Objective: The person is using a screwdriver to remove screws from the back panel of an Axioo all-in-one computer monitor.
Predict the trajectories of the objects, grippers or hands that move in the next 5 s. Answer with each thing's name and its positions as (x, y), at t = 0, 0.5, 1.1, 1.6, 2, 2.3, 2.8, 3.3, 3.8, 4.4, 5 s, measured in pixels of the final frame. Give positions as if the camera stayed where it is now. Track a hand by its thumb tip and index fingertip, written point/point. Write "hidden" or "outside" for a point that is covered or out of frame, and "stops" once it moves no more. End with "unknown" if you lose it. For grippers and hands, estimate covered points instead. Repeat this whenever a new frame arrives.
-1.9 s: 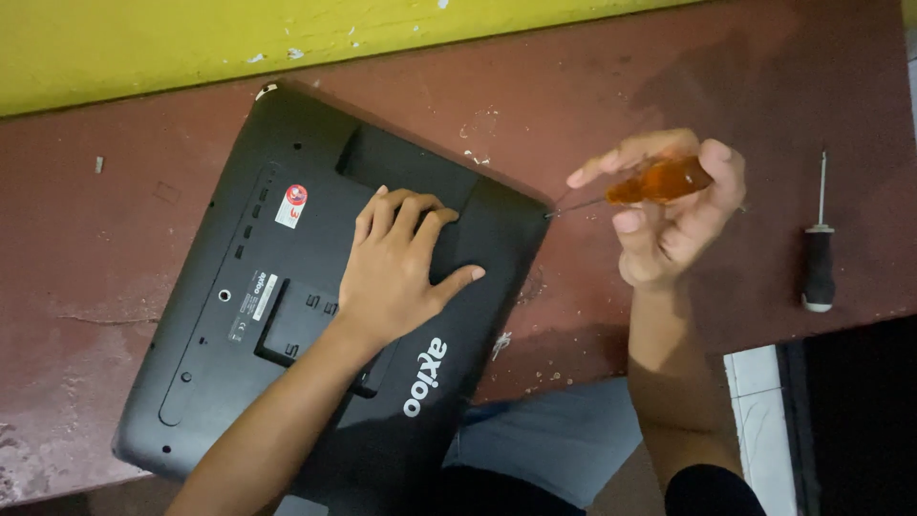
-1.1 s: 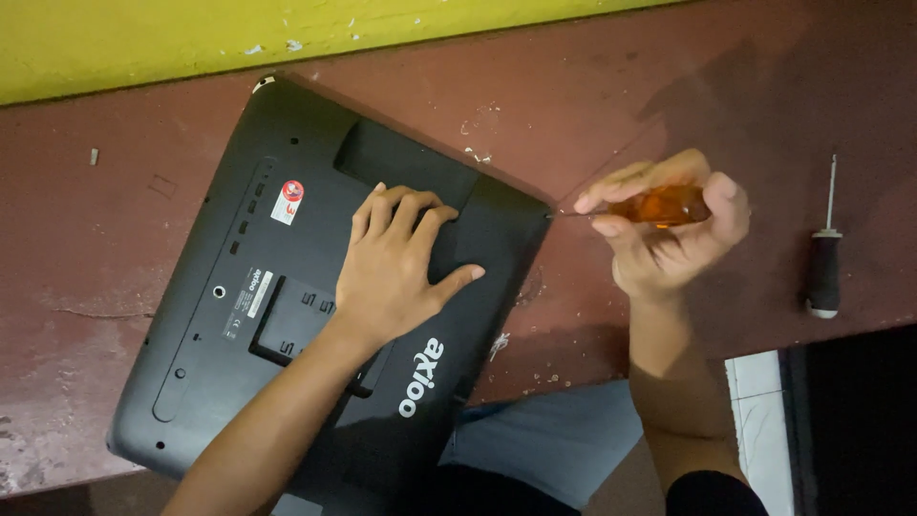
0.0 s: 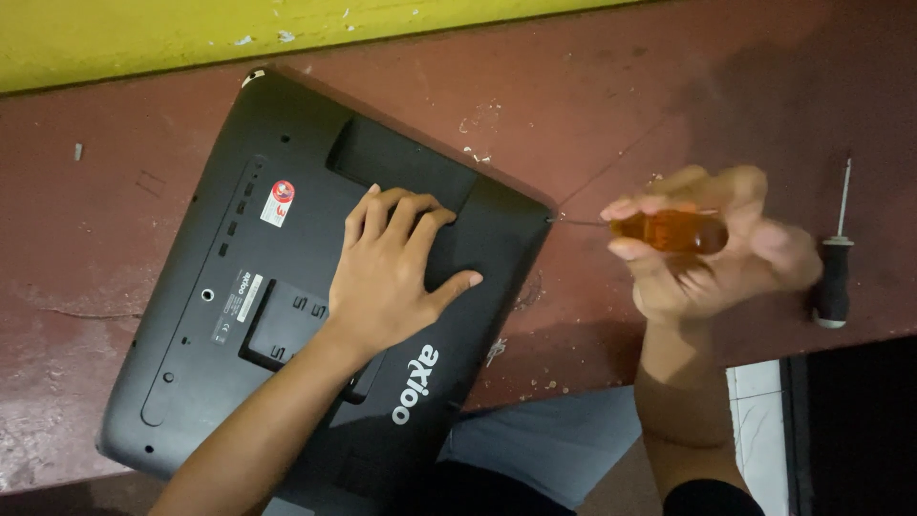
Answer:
orange-handled screwdriver: (659, 231) (666, 219) (663, 223) (667, 212) (678, 218) (666, 207) (662, 226) (657, 228) (654, 236) (659, 226) (655, 237)
right hand: (629, 240)/(756, 232) (653, 225)/(746, 205) (644, 233)/(742, 220) (659, 223)/(750, 186) (636, 206)/(774, 200) (645, 225)/(763, 194) (653, 248)/(712, 204) (642, 246)/(744, 223) (603, 246)/(733, 229) (616, 244)/(740, 215) (605, 235)/(722, 243)

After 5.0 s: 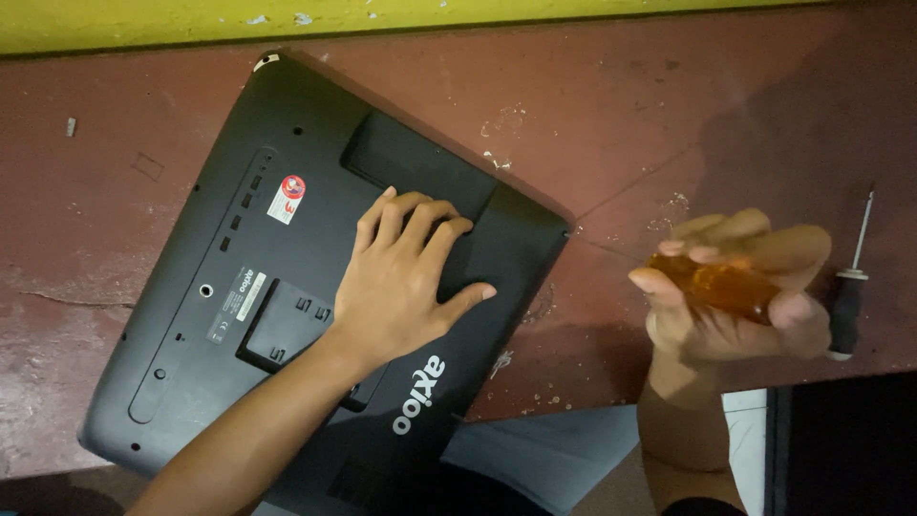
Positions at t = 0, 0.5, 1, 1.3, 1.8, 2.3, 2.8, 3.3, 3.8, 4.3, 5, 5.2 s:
orange-handled screwdriver: (702, 280) (712, 257) (698, 264) (679, 259) (828, 317) (843, 410) (835, 393) (851, 417) (777, 451) (790, 472) (777, 448) (770, 418)
black Axioo all-in-one computer: (318, 305) (318, 305) (318, 305) (318, 305) (302, 323) (308, 336) (311, 340) stops
left hand: (494, 287)/(463, 226) (498, 287)/(464, 226) (498, 292)/(465, 229) (496, 296)/(464, 234) (550, 314)/(458, 228) (544, 358)/(479, 281) (543, 381)/(488, 298) (552, 375)/(554, 348) (524, 442)/(541, 395) (538, 439)/(553, 430) (542, 465)/(544, 449) (528, 465)/(473, 372)
right hand: (641, 267)/(786, 301) (685, 266)/(750, 249) (673, 267)/(772, 263) (633, 249)/(740, 251) (846, 330)/outside (874, 434)/(913, 471) (862, 412)/(900, 446) (910, 468)/outside (853, 511)/(904, 482) outside (853, 489)/(888, 462) (852, 456)/(894, 423)

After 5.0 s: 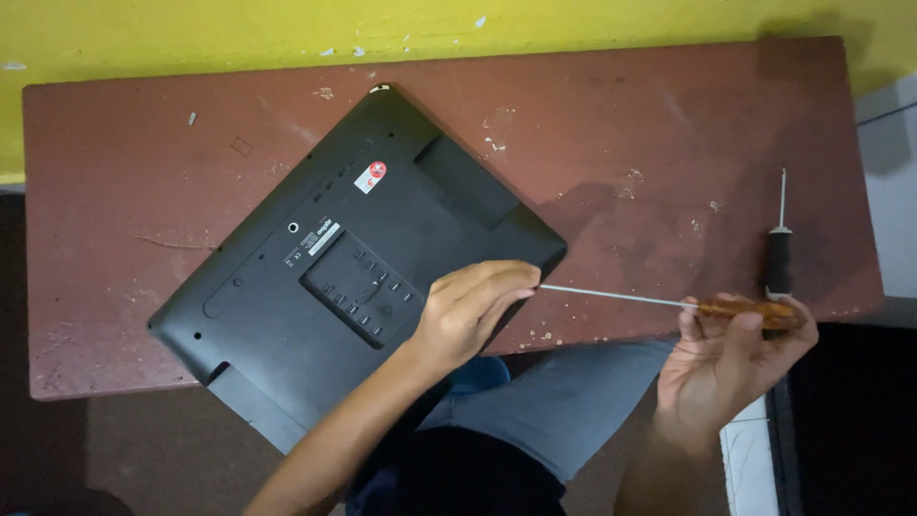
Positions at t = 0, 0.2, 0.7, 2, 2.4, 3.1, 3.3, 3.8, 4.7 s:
orange-handled screwdriver: (705, 307) (697, 283) (649, 93) (522, 47) (523, 45) (522, 49) (520, 51) (514, 52) (495, 71)
left hand: (531, 293)/(531, 278) (522, 307)/(483, 219) (428, 157)/(476, 138) (466, 149)/(483, 145) stops
right hand: (751, 313)/(781, 305) (744, 285)/(778, 274) (662, 87)/(762, 42) (504, 69)/outside (507, 72)/outside (505, 73)/(532, 6) (502, 78)/(531, 6) (495, 80)/(525, 10) (496, 79)/(490, 31)

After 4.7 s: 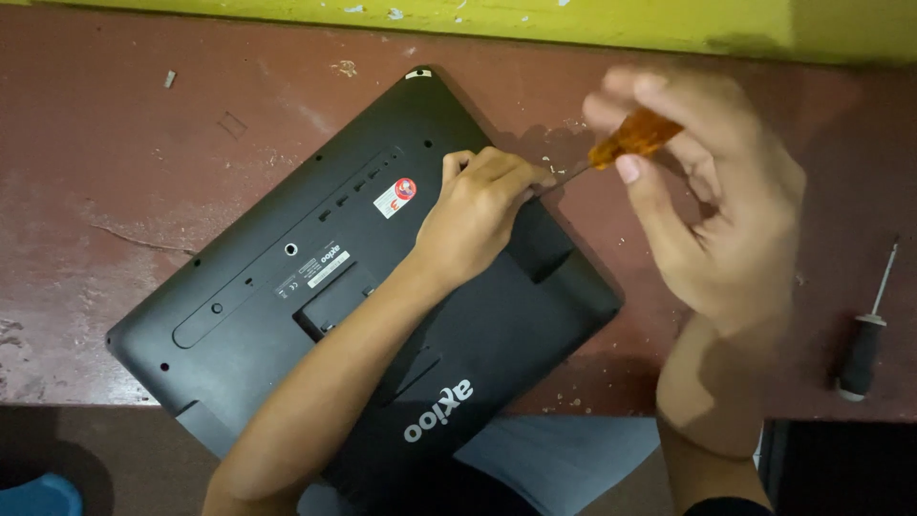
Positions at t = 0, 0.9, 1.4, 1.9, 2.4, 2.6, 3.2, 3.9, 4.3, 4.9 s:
orange-handled screwdriver: (628, 142) (631, 163) (629, 168) (654, 150) (641, 167) (640, 167) (635, 167) (633, 168) (641, 159) (640, 155)
left hand: (525, 183)/(549, 185) (537, 199)/(550, 191) (495, 197)/(548, 192) (514, 190)/(551, 191) (509, 192)/(551, 192) (527, 193)/(552, 191) (534, 200)/(553, 193) (532, 202)/(554, 194) (497, 201)/(553, 187) (507, 196)/(553, 186)
right hand: (621, 146)/(644, 86) (595, 171)/(647, 107) (617, 179)/(637, 104) (588, 162)/(681, 94) (619, 182)/(648, 112) (585, 184)/(655, 123) (608, 183)/(641, 119) (621, 182)/(641, 103) (584, 166)/(644, 109) (580, 177)/(653, 107)

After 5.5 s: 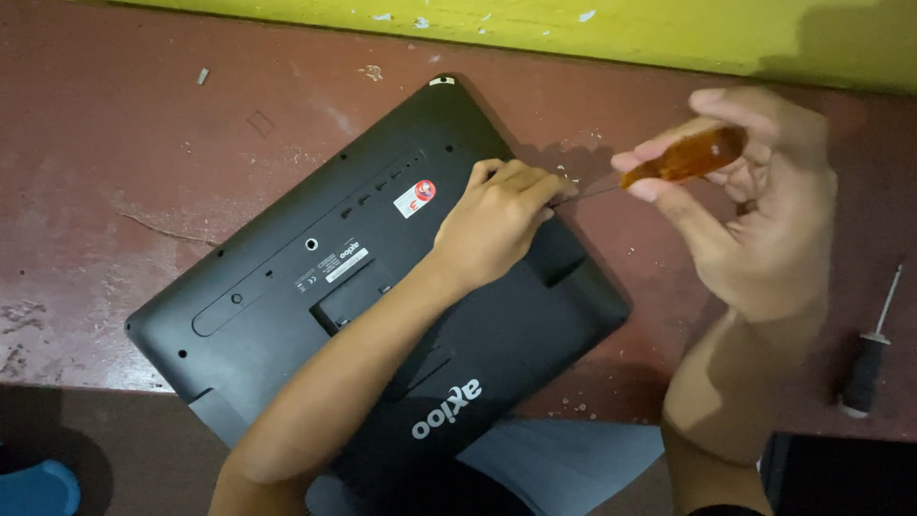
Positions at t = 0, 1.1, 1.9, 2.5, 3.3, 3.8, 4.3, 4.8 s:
orange-handled screwdriver: (671, 162) (670, 177) (675, 171) (673, 167) (672, 174) (660, 185) (653, 188) hidden
left hand: (538, 210)/(565, 195) (506, 202)/(565, 176) (507, 201)/(566, 181) (509, 206)/(565, 184) (511, 209)/(567, 185) (511, 210)/(565, 182) (526, 216)/(570, 180) (698, 189)/(710, 189)
right hand: (633, 180)/(690, 113) (654, 194)/(670, 120) (617, 183)/(686, 115) (627, 180)/(681, 117) (607, 187)/(674, 132) (634, 200)/(665, 149) (635, 199)/(657, 129) (662, 190)/(670, 200)

